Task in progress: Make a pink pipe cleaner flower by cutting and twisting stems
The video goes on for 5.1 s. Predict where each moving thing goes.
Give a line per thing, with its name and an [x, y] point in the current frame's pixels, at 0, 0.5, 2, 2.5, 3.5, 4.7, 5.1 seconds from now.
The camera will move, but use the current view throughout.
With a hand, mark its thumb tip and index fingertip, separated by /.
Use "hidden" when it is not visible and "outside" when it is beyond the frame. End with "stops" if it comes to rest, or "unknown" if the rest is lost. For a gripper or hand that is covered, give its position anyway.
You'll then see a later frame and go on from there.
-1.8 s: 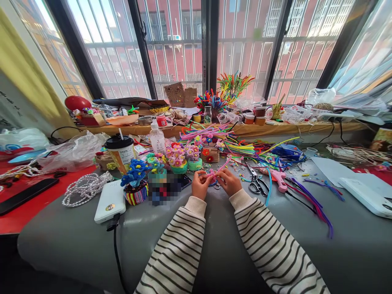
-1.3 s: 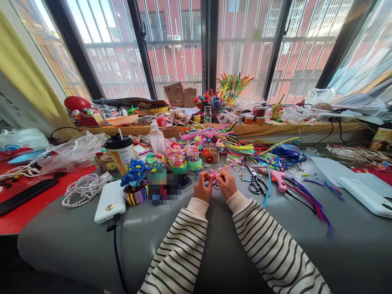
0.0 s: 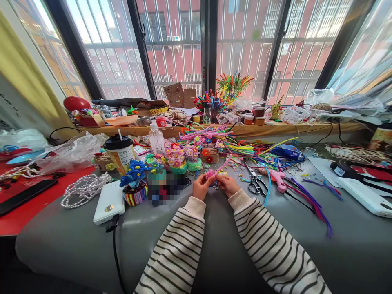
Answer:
pink pipe cleaner flower: [211, 175] [213, 176] [198, 173] [204, 174] [204, 174] stops
small silver scissors: [243, 179] [243, 179] hidden [215, 179] stops
left hand: [213, 177]/[212, 175] [215, 180]/[215, 180] [199, 172]/[199, 172] [202, 174]/[200, 172] [202, 174]/[201, 172] stops

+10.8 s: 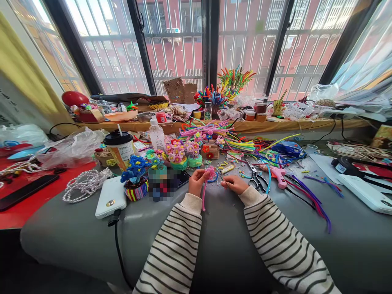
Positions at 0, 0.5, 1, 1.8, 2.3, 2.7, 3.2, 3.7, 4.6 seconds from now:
small silver scissors: [222, 178] [221, 180] [226, 169] [222, 170] [217, 176] [216, 178] [218, 177] stops
left hand: [208, 173]/[206, 172] [209, 174]/[207, 173] [210, 174]/[210, 172] [213, 173]/[214, 171] [204, 170]/[202, 166] stops
right hand: [220, 183]/[228, 189] [219, 187]/[229, 189] [223, 174]/[226, 182] [221, 170]/[222, 177] [213, 180]/[217, 187] [212, 186]/[218, 189] [215, 184]/[225, 187] stops

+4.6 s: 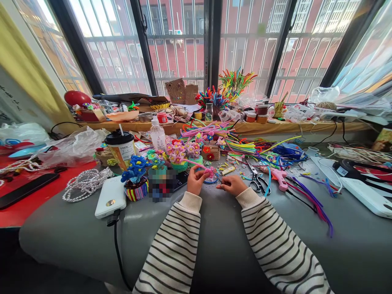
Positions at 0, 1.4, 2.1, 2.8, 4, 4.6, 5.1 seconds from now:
pink pipe cleaner flower: [209, 171] [199, 170] [208, 174] [214, 176] [215, 181] [209, 173] [210, 173]
left hand: [208, 174]/[200, 167] [201, 172]/[198, 169] [209, 176]/[209, 175] [214, 182]/[212, 177] [207, 174]/[220, 181] [209, 176]/[209, 171] [210, 177]/[211, 172]
right hand: [217, 187]/[227, 188] [227, 183]/[230, 184] [221, 175]/[219, 174] [216, 171]/[216, 174] [216, 173]/[216, 176] [217, 171]/[215, 171] [214, 176]/[212, 176]

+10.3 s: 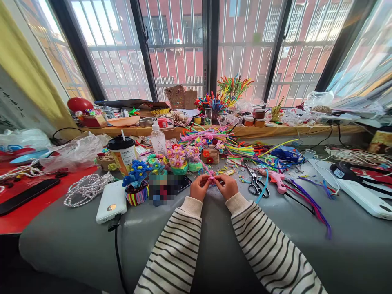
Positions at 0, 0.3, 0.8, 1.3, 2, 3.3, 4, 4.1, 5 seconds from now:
pink pipe cleaner flower: [211, 177] [211, 177] [212, 177] [208, 176] [210, 176] [208, 177] [206, 176] [206, 176] [201, 176]
left hand: [211, 181]/[210, 177] [211, 181]/[211, 178] [209, 179]/[211, 176] [210, 180]/[212, 176] [213, 182]/[209, 175] [209, 180]/[211, 176] [207, 179]/[207, 174] [206, 179]/[206, 173] [200, 176]/[197, 173]
right hand: [214, 180]/[213, 179] [213, 179]/[212, 180] [215, 179]/[213, 179] [213, 181]/[210, 178] [216, 176]/[214, 176] [222, 172]/[218, 173] [229, 169]/[226, 169] [230, 168]/[226, 170] unknown

